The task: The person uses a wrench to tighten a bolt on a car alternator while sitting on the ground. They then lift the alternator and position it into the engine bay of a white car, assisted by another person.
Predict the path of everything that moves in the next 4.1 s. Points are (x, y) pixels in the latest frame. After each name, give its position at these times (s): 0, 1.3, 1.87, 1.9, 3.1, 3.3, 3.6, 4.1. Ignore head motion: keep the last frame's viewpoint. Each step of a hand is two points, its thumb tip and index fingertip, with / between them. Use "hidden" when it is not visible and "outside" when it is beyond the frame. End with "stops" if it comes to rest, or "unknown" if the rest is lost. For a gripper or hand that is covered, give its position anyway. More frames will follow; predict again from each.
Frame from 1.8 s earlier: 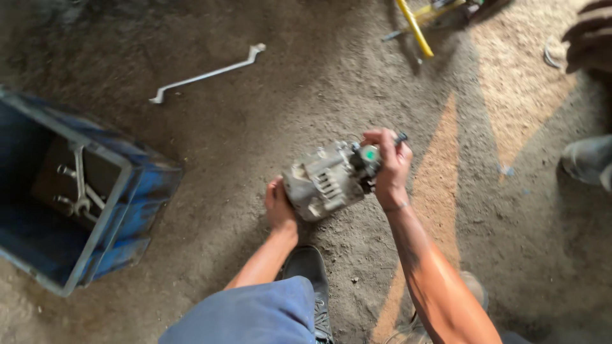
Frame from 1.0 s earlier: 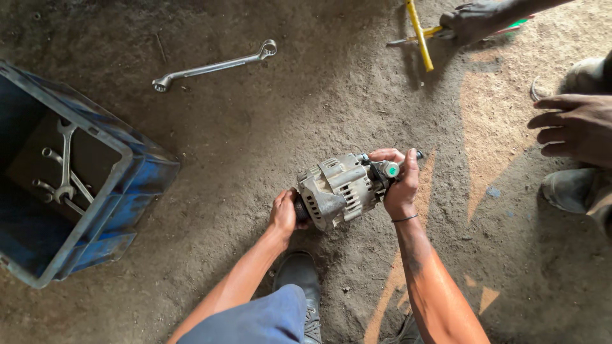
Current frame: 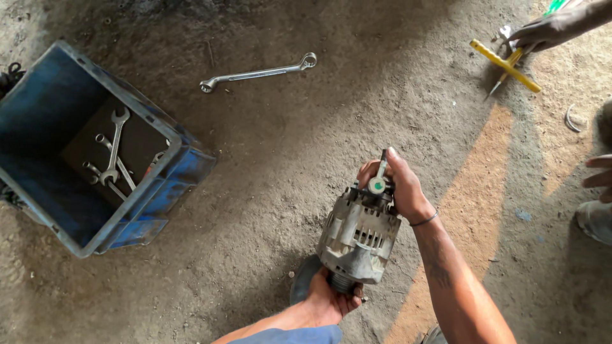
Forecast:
silver car alternator: (361, 232) (357, 231) (360, 227) (360, 227) (363, 222) (364, 222) (365, 223) (364, 216)
left hand: (329, 265)/(356, 274) (327, 263)/(356, 271) (364, 269)/(344, 218) (369, 268)/(349, 216) (369, 253)/(364, 219) (371, 252)/(366, 219) (368, 251)/(365, 221) (365, 249)/(357, 219)
right hand: (391, 148)/(364, 182) (386, 149)/(361, 181) (382, 155)/(359, 182) (382, 155)/(358, 182) (394, 190)/(389, 185) (393, 189)/(390, 183) (392, 189)/(387, 183) (392, 184)/(387, 172)

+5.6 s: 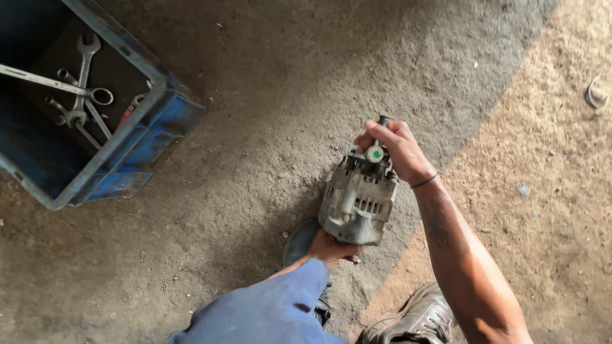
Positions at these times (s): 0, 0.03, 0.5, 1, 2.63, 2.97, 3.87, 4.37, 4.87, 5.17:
silver car alternator: (360, 197) (360, 196) (353, 199) (390, 198) (357, 176) stops
long silver offset ring wrench: (34, 78) (34, 78) (34, 78) (34, 78) (11, 87) outside (439, 169) (425, 227) (411, 231) (415, 230)
left hand: (361, 250)/(355, 230) (361, 251)/(354, 232) (356, 248)/(353, 232) (315, 230)/(308, 220) (46, 95)/(33, 95) outside (404, 175)/(420, 159) (408, 137)/(420, 109) (404, 137)/(429, 129) (402, 138)/(428, 130)
right hand: (373, 124)/(366, 148) (375, 121)/(366, 147) (377, 105)/(357, 139) (432, 161)/(421, 140) unknown

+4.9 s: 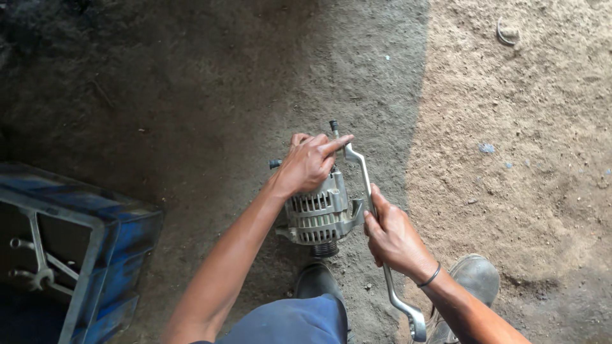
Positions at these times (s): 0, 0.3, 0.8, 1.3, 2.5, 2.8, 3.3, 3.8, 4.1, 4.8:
silver car alternator: (317, 203) (317, 202) (318, 202) (328, 214) (311, 208) (312, 204) (322, 199) (324, 201) (321, 199) (317, 202)
long silver offset ring wrench: (380, 241) (385, 236) (382, 234) (375, 240) (394, 212) stops
left hand: (332, 155)/(351, 136) (331, 156)/(351, 138) (333, 162)/(349, 145) (335, 163)/(354, 150) (319, 174)/(348, 131) (320, 159)/(330, 116) (278, 189)/(268, 171) (337, 155)/(336, 133) (346, 156)/(346, 140) (328, 151)/(326, 129)
right hand: (365, 215)/(371, 184) (369, 216)/(373, 183) (364, 212)/(379, 175) (331, 307)/(316, 254) (389, 185)/(395, 171) (362, 186)/(350, 183) (366, 158)/(362, 152) (356, 158)/(354, 144) (348, 159)/(344, 150) (360, 175)/(356, 181)

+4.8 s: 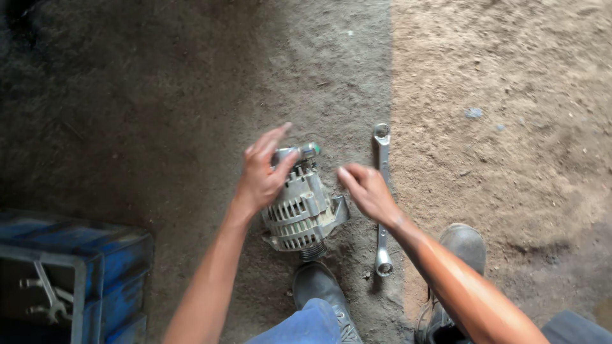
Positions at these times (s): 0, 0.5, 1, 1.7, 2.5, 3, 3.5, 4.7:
silver car alternator: (297, 204) (303, 199) (261, 208) (231, 215) (224, 220) (243, 200) (242, 205) (231, 215)
left hand: (294, 154)/(291, 131) (274, 243)/(249, 223) (285, 256)/(224, 234) (242, 231)/(202, 232) (224, 228)/(188, 233) (243, 225)/(210, 218) (228, 219)/(210, 223) (228, 226)/(216, 231)
right hand: (338, 172)/(337, 177) (337, 187)/(341, 197) (273, 217)/(285, 218) (253, 163)/(252, 154) (248, 182)/(245, 165) (281, 156)/(277, 164) (271, 169)/(256, 172) (241, 151)/(235, 141)

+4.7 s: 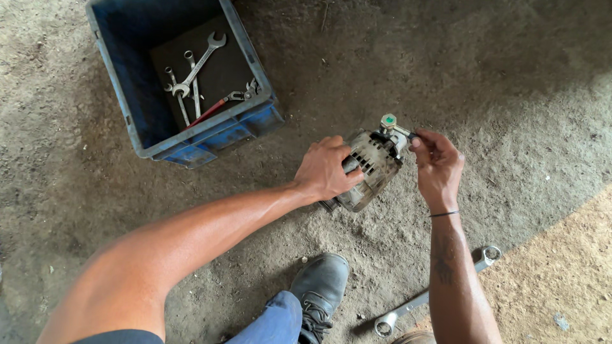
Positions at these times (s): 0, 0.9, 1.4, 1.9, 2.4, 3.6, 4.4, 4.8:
left hand: (359, 171)/(343, 165) (360, 173)/(347, 163) (361, 174)/(348, 161) (361, 173)/(349, 158) (361, 171)/(349, 158) (363, 173)/(351, 156) (378, 154)/(368, 121) (378, 155)/(379, 133)
right hand: (416, 142)/(419, 132) (424, 126)/(424, 114) (422, 119)/(421, 107) (423, 118)/(421, 107) (423, 119)/(422, 107) (399, 123)/(393, 110) (397, 125)/(391, 117) (392, 127)/(392, 118)

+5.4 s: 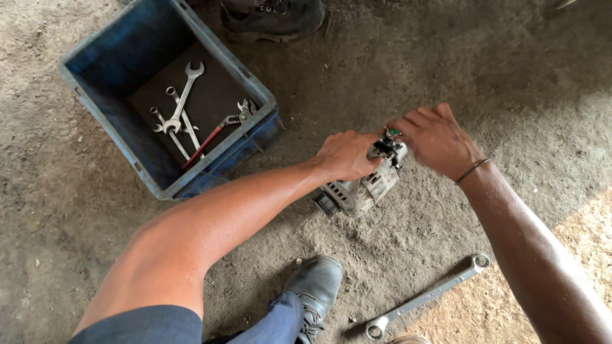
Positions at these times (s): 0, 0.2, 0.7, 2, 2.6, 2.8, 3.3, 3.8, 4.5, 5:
silver car alternator: (366, 181) (366, 181) (366, 181) (371, 174) (381, 158) stops
long silver offset ring wrench: (428, 295) (428, 295) (428, 295) (441, 294) (451, 273) (500, 188) (511, 107) (550, 58) (498, 80) (477, 69)
left hand: (379, 163)/(380, 143) (378, 165)/(381, 141) (395, 150)/(376, 147) (377, 151)/(371, 142) (378, 157)/(365, 147) (379, 164)/(367, 152) (380, 165)/(366, 154) stops
right hand: (404, 140)/(391, 128) (402, 140)/(393, 129) (396, 140)/(390, 128) (418, 284)/(419, 277) (428, 268)/(425, 262) (460, 189)/(458, 179) (448, 122)/(439, 111) (550, 78)/(522, 83) (560, 60)/(522, 67) (527, 37)/(493, 46)

